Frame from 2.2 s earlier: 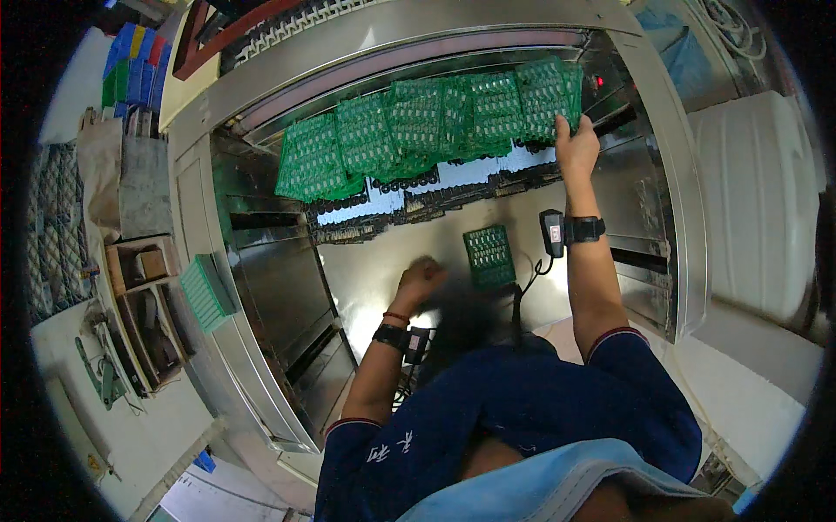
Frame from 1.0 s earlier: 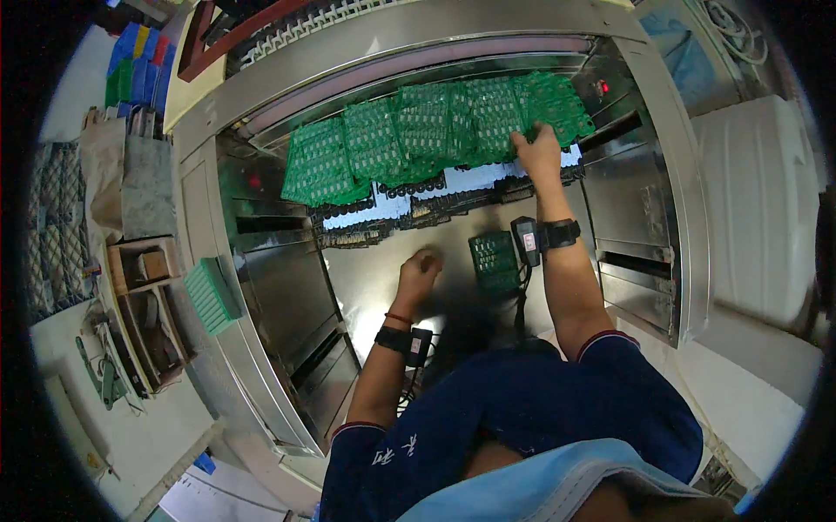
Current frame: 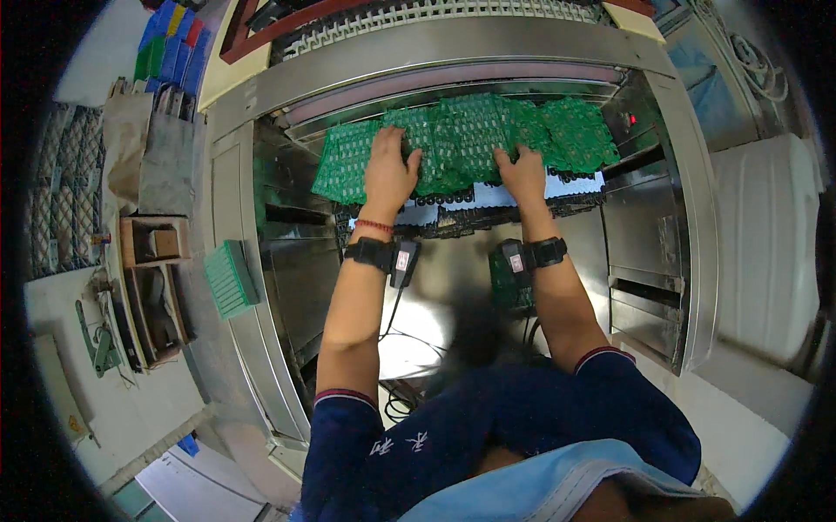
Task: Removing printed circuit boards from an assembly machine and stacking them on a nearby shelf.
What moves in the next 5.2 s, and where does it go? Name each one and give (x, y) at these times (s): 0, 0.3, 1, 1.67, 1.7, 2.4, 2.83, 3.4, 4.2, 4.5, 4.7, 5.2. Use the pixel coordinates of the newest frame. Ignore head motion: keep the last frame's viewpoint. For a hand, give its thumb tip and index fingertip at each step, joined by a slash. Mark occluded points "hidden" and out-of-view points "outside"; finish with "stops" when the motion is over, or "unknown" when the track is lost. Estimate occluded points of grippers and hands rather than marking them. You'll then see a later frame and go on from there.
bunch of green slotted circuit boards: (478, 133) (474, 132) (469, 130) (573, 253) (574, 254) (539, 258) (428, 282) (429, 283) (429, 283) (433, 283) (431, 284) (510, 276)
left hand: (417, 151)/(402, 130) (419, 154)/(403, 134) (419, 153)/(405, 135) (433, 162)/(419, 139) (436, 168)/(422, 146) (464, 268)/(454, 249) (436, 293)/(413, 276) (442, 295)/(416, 274) (440, 293)/(420, 277) (441, 293)/(420, 277) (438, 293)/(417, 278) (510, 298)/(501, 282)
right hand: (496, 149)/(519, 145) (495, 140)/(507, 144) (481, 141)/(487, 138) (584, 276)/(597, 259) (582, 276)/(595, 258) (543, 270)/(552, 250) (434, 293)/(429, 267) (463, 282)/(460, 268) (523, 195)/(525, 172) (456, 296)/(444, 256) (448, 293)/(441, 258) (521, 289)/(521, 277)

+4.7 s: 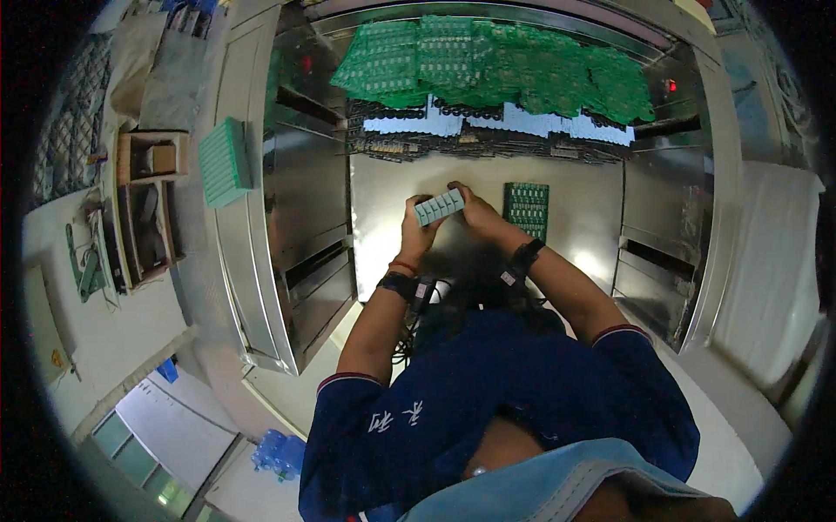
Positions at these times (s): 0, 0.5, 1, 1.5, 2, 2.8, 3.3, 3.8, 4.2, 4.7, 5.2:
bunch of green slotted circuit boards: (439, 206) (523, 211) hidden hidden hidden hidden hidden hidden hidden hidden hidden
bunch of green slotted circuit boards: (413, 59) (413, 59) (413, 59) (418, 60) (421, 63) (446, 92) (453, 179) (393, 228) (394, 227) (406, 211) (428, 212)
left hand: (445, 216)/(426, 197) (521, 233)/(513, 216) (408, 91)/(374, 77) (387, 48)/(359, 58) (394, 51)/(366, 61) (414, 106)/(404, 97) (427, 191)/(426, 173) (394, 233)/(391, 215) (383, 227)/(390, 215) (417, 222)/(404, 200) (441, 231)/(408, 192)
right hand: (455, 218)/(454, 181) (534, 226)/(534, 215) (537, 168)/(534, 159) (470, 54)/(481, 62) (453, 49)/(458, 55) (504, 86)/(501, 82) (476, 183)/(482, 164) (396, 122)/(397, 86) (419, 131)/(406, 120) (433, 229)/(436, 185) (440, 229)/(445, 180)

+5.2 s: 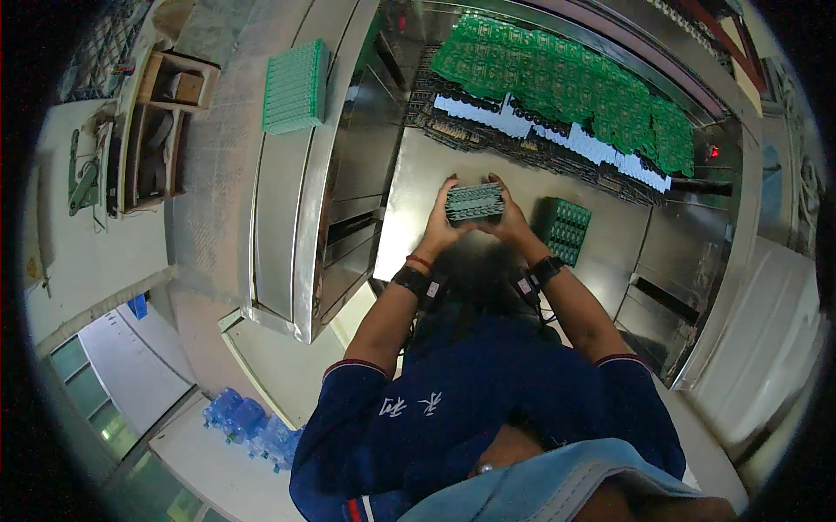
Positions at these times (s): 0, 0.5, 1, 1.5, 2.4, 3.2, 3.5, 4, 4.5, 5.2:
stack of green slotted circuit boards: (563, 230) (563, 230) (563, 230) (563, 230) (566, 243) (566, 230) (567, 228) (544, 265) (533, 286) (527, 298)
bunch of green slotted circuit boards: (474, 204) (476, 216) (473, 207) (468, 214) (570, 227) hidden hidden hidden hidden hidden
left hand: (480, 226)/(457, 178) (471, 232)/(453, 187) (486, 228)/(456, 178) (468, 217)/(456, 188) (564, 203)/(567, 210) (575, 212)/(577, 212) (575, 225)/(561, 207) (554, 270)/(509, 250) (538, 290)/(494, 277) (521, 301)/(503, 283)
right hand: (475, 223)/(492, 177) (479, 232)/(489, 184) (477, 228)/(491, 181) (481, 226)/(486, 187) (579, 249)/(576, 244) (598, 223)/(572, 215) (601, 227)/(574, 214) (576, 256)/(551, 250) (560, 272)/(537, 270) (546, 288)/(528, 283)

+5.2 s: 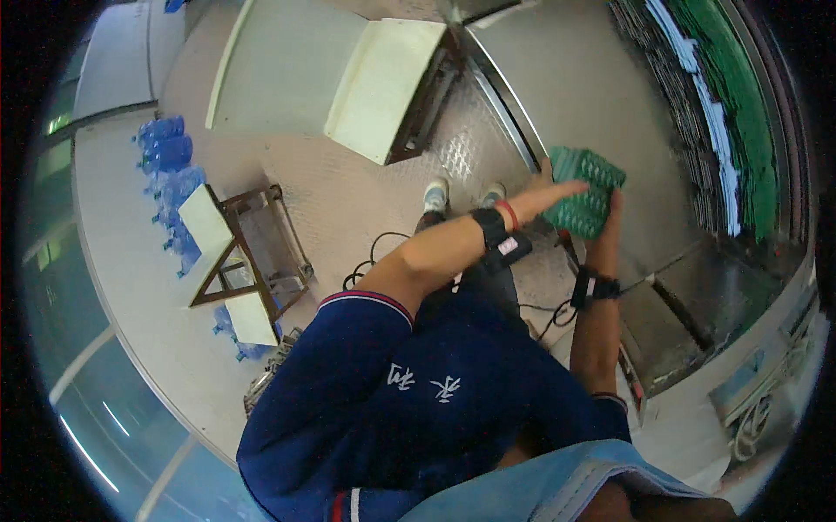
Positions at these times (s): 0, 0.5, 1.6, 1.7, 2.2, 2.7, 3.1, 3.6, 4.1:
stack of green slotted circuit boards: (583, 192) (472, 154) (349, 82) (341, 84) (356, 89) (367, 99) (366, 108) (380, 69) (389, 31)
left hand: (581, 185)/(561, 166) (465, 146)/(456, 134) (323, 77)/(345, 94) (325, 78)/(345, 95) (332, 86)/(355, 105) (357, 88)/(377, 108) (360, 96)/(376, 115) (377, 64)/(380, 78) (385, 24)/(381, 32)
right hand: (621, 191)/(597, 178) (503, 135)/(479, 132) (381, 105)/(373, 47) (354, 88)/(353, 56) (363, 57)/(381, 74) (360, 67)/(383, 91) (359, 106)/(392, 90) (395, 47)/(391, 62) (415, 18)/(410, 29)

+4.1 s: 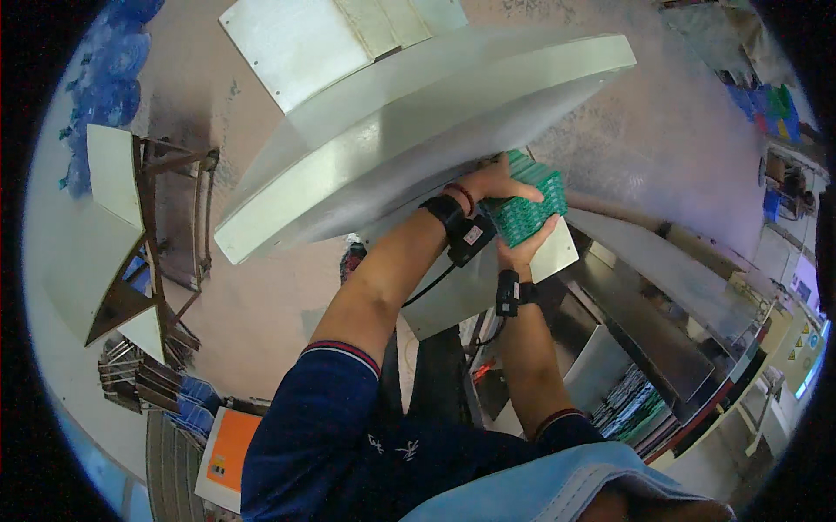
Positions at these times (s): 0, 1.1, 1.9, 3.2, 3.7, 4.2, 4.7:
stack of green slotted circuit boards: (528, 198) (518, 180) (517, 161) (519, 203) stops
left hand: (538, 198)/(503, 153) (482, 210)/(460, 186) (484, 145)/(494, 152) (461, 312)/(455, 310) (581, 381)/(577, 372) (645, 401)/(655, 399) (646, 385)/(656, 384)
right hand: (559, 217)/(534, 195) (556, 185)/(534, 176) (480, 151)/(504, 169) (560, 419)/(560, 409) (616, 430)/(616, 427) (638, 401)/(640, 403) (610, 432)/(602, 434)

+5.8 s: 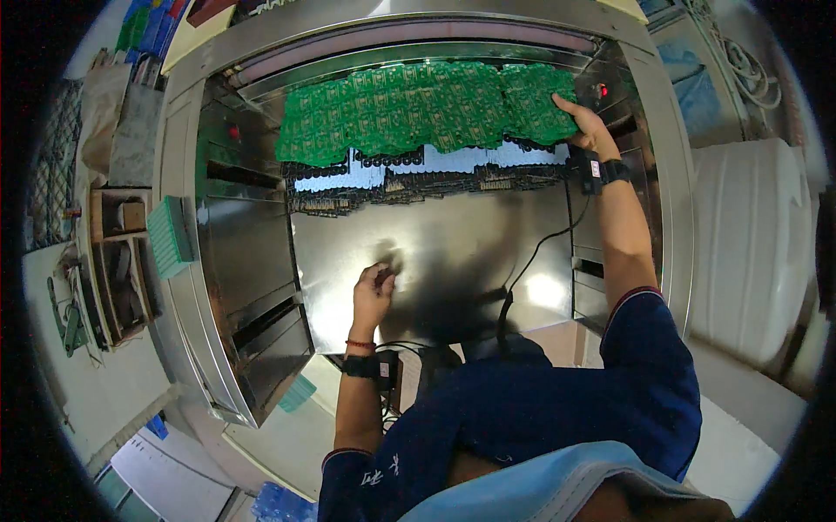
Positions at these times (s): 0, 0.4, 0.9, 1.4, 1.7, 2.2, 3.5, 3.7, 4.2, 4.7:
bunch of green patterned circuit boards: (539, 103) (556, 164) (419, 255) (394, 286) (398, 282) (402, 281) (362, 384) (350, 405) (330, 405) (329, 400)
left hand: (391, 277)/(385, 265) (398, 283)/(392, 271) (419, 287)/(377, 254) (405, 295)/(376, 265) (403, 288)/(371, 265) (376, 279)/(370, 262) (381, 374)/(372, 359) (364, 402)/(362, 390) (332, 405)/(334, 394) (329, 399)/(331, 391)
right hand: (557, 96)/(547, 104) (577, 173)/(570, 172) (447, 256)/(442, 226) (425, 287)/(401, 255) (422, 285)/(422, 241) (428, 266)/(424, 243) (373, 362)/(368, 352) (372, 363)/(366, 351) (407, 330)/(407, 322) (419, 295)/(425, 289)

